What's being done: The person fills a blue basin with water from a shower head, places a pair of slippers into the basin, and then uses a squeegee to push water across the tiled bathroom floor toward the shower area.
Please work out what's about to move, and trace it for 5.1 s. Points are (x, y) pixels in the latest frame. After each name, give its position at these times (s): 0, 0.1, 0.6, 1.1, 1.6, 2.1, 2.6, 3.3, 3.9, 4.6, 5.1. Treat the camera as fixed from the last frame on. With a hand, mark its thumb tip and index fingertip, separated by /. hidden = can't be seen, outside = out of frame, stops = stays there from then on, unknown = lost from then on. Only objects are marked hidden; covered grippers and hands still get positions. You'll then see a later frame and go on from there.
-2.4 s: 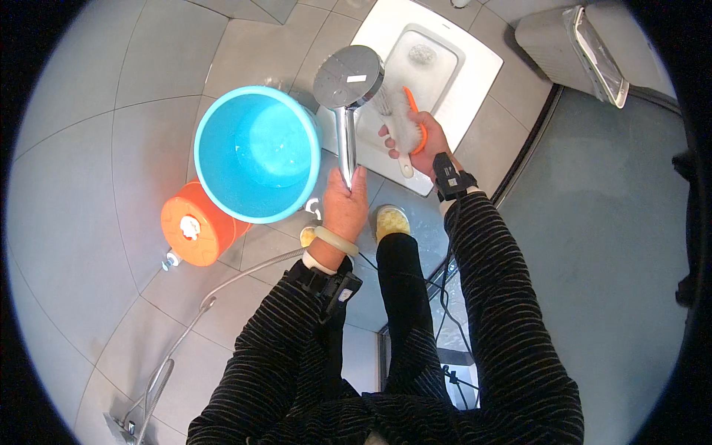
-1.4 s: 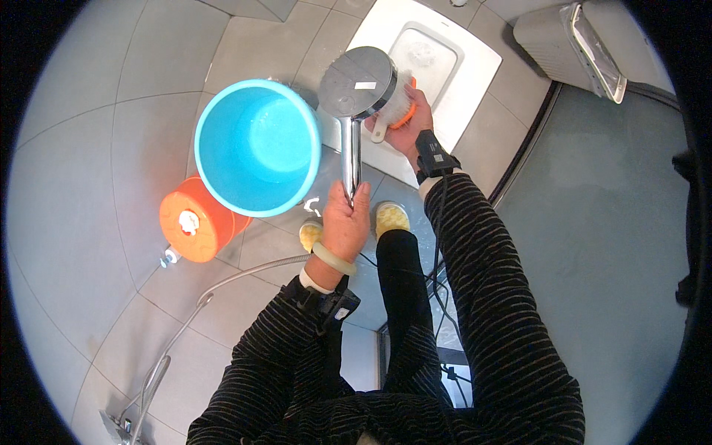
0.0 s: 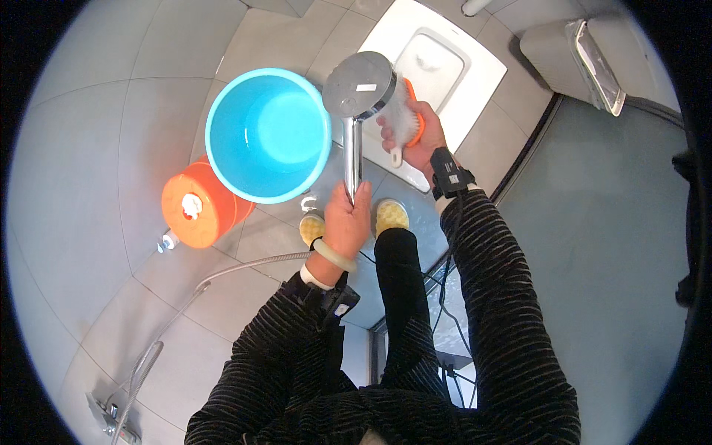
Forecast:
chrome shower head: (357, 100) (343, 95) (242, 136) (239, 125) (169, 97) stops
orange scrub brush with white bristles: (409, 113) (410, 115) (408, 123) (389, 111) (370, 95) (352, 13) hidden (500, 98) (432, 168) hidden (576, 302)
navy and white long-handled brush: (395, 140) (395, 136) (389, 128) (364, 117) (326, 102) hidden hidden hidden hidden hidden hidden
left hand: (368, 187)/(358, 196) (355, 175)/(349, 184) (270, 182)/(269, 195) (259, 157)/(258, 165) (330, 183)/(310, 132) (232, 286)/(69, 135) unknown
right hand: (411, 98)/(389, 100) (413, 104)/(389, 105) (410, 110)/(389, 116) (393, 96)/(364, 102) (379, 63)/(335, 77) outside unknown

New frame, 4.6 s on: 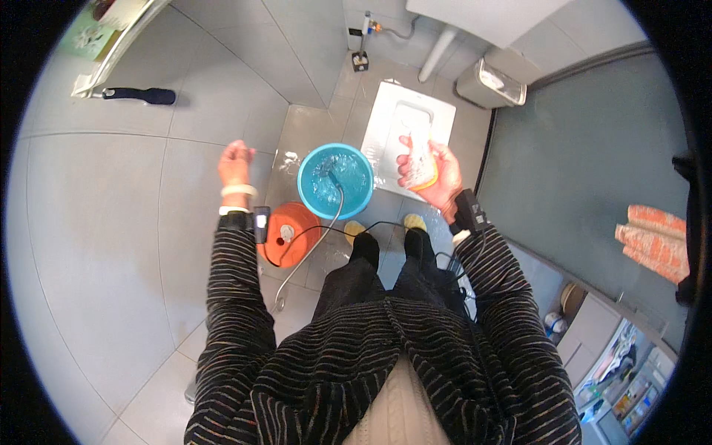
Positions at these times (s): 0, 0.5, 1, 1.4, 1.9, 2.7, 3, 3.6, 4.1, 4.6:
orange scrub brush with white bristles: (421, 164) (476, 210) (436, 204) (462, 207) (408, 196) (383, 209) (376, 211) (365, 212) stops
left hand: (240, 144)/(240, 142) (291, 194)/(291, 191) (317, 189)/(318, 186) (354, 205)/(356, 200) (419, 207)/(422, 203) (388, 203)/(389, 201) (375, 203)/(380, 201) (368, 203)/(366, 203) (369, 203)/(367, 203) (375, 202)/(371, 202)
right hand: (433, 141)/(405, 141) (493, 197)/(470, 194) (447, 192)/(431, 191) (464, 197)/(454, 195) (397, 220)/(402, 188) (461, 225)/(453, 222) (478, 205)/(470, 205) (480, 184)/(471, 186) (494, 186)/(486, 187) (490, 187)/(482, 186)

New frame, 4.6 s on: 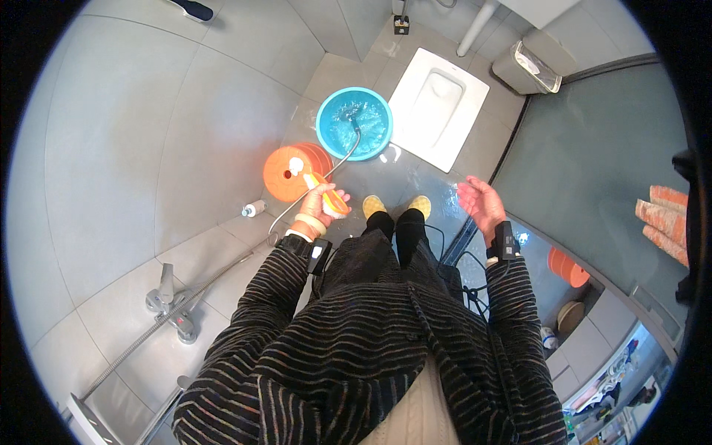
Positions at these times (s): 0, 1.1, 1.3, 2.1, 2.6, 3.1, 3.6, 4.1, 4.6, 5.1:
orange scrub brush with white bristles: (328, 196) (441, 179) (467, 176) (507, 176) (521, 171) (512, 161) (511, 167) (512, 171) (514, 174) (515, 178)
left hand: (334, 184)/(335, 185) (373, 180)/(374, 181) (332, 181)/(336, 182) (273, 181)/(280, 180) (252, 208)/(258, 206) (249, 230)/(255, 228) (244, 257)/(249, 254) (237, 251)/(240, 248) (210, 252)/(213, 249) (194, 256)/(203, 253)
right hand: (470, 179)/(463, 178) (435, 189)/(433, 172) (462, 184)/(460, 173) (513, 171)/(503, 168) (534, 161)/(518, 157) (523, 151)/(510, 145) (522, 154)/(509, 147) (524, 157)/(510, 156) (525, 160)/(511, 159) (529, 165)/(514, 162)

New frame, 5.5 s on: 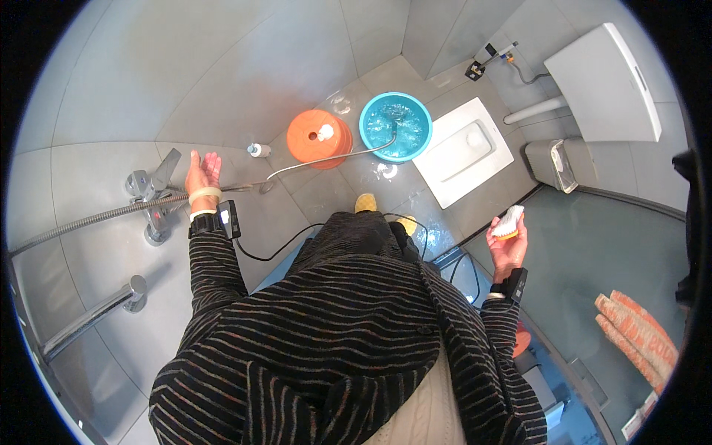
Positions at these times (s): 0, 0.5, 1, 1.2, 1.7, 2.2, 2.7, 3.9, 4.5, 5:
orange scrub brush with white bristles: (508, 224) (512, 231) (510, 229) (509, 230) (505, 240) (491, 283) (488, 289) (493, 284) (498, 269) (516, 236)
left hand: (193, 152)/(200, 154) (193, 144)/(202, 146) (192, 143)/(202, 145) (194, 142)/(204, 145) (208, 121)/(215, 129) (290, 63)/(289, 73) (315, 36)/(314, 47) (308, 49)/(308, 57) (276, 82)/(278, 88) (264, 113)/(265, 117)
right hand: (523, 218)/(512, 212) (527, 227)/(517, 220) (525, 225)/(514, 218) (524, 226)/(514, 218) (511, 241)/(503, 231) (500, 284)/(494, 274) (495, 292)/(493, 282) (500, 286)/(498, 278) (507, 272)/(502, 261) (523, 236)/(516, 225)

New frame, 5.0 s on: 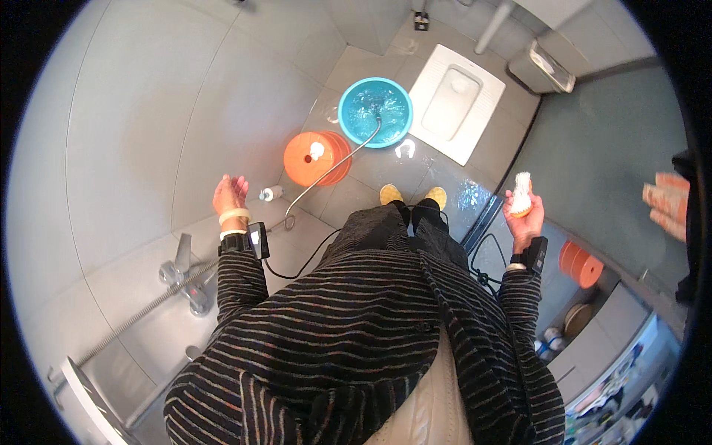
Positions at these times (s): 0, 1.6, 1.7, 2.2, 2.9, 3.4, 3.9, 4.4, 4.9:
chrome shower head: (376, 107) (376, 107) (376, 107) (376, 107) (376, 107) (376, 107) (381, 95) (364, 90) (332, 97)
orange scrub brush with white bristles: (521, 195) (511, 136) (510, 143) (497, 130) (482, 97) (445, 98) (426, 126) (424, 120) (420, 120)
left hand: (225, 176)/(229, 176) (188, 229)/(203, 220) (188, 228)/(202, 219) (189, 232)/(202, 224) (189, 243)/(198, 233) (341, 145)/(339, 147) (398, 124)/(391, 126) (366, 119)/(367, 119) (324, 139)/(329, 136)
right hand: (528, 192)/(518, 181) (518, 131)/(507, 122) (516, 136)/(504, 129) (505, 123)/(490, 122) (483, 88)/(473, 92) (440, 92)/(439, 98) (423, 123)/(421, 125) (420, 117)/(419, 120) (415, 117)/(416, 120)

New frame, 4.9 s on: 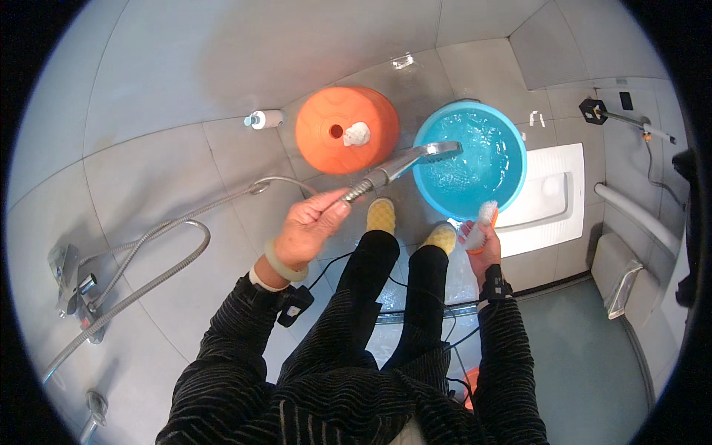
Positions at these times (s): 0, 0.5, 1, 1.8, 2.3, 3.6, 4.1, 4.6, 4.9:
chrome shower head: (425, 154) (356, 93) (361, 76) (364, 75) (366, 75) (373, 80) (375, 82) (378, 85) (380, 86)
left hand: (345, 207)/(360, 196) (294, 146)/(309, 140) (320, 106)/(327, 102) (334, 105)/(332, 98) (345, 126)/(334, 115) (347, 140)/(347, 137) (350, 146)/(347, 139) (350, 149)/(349, 138) (349, 153)/(354, 145)

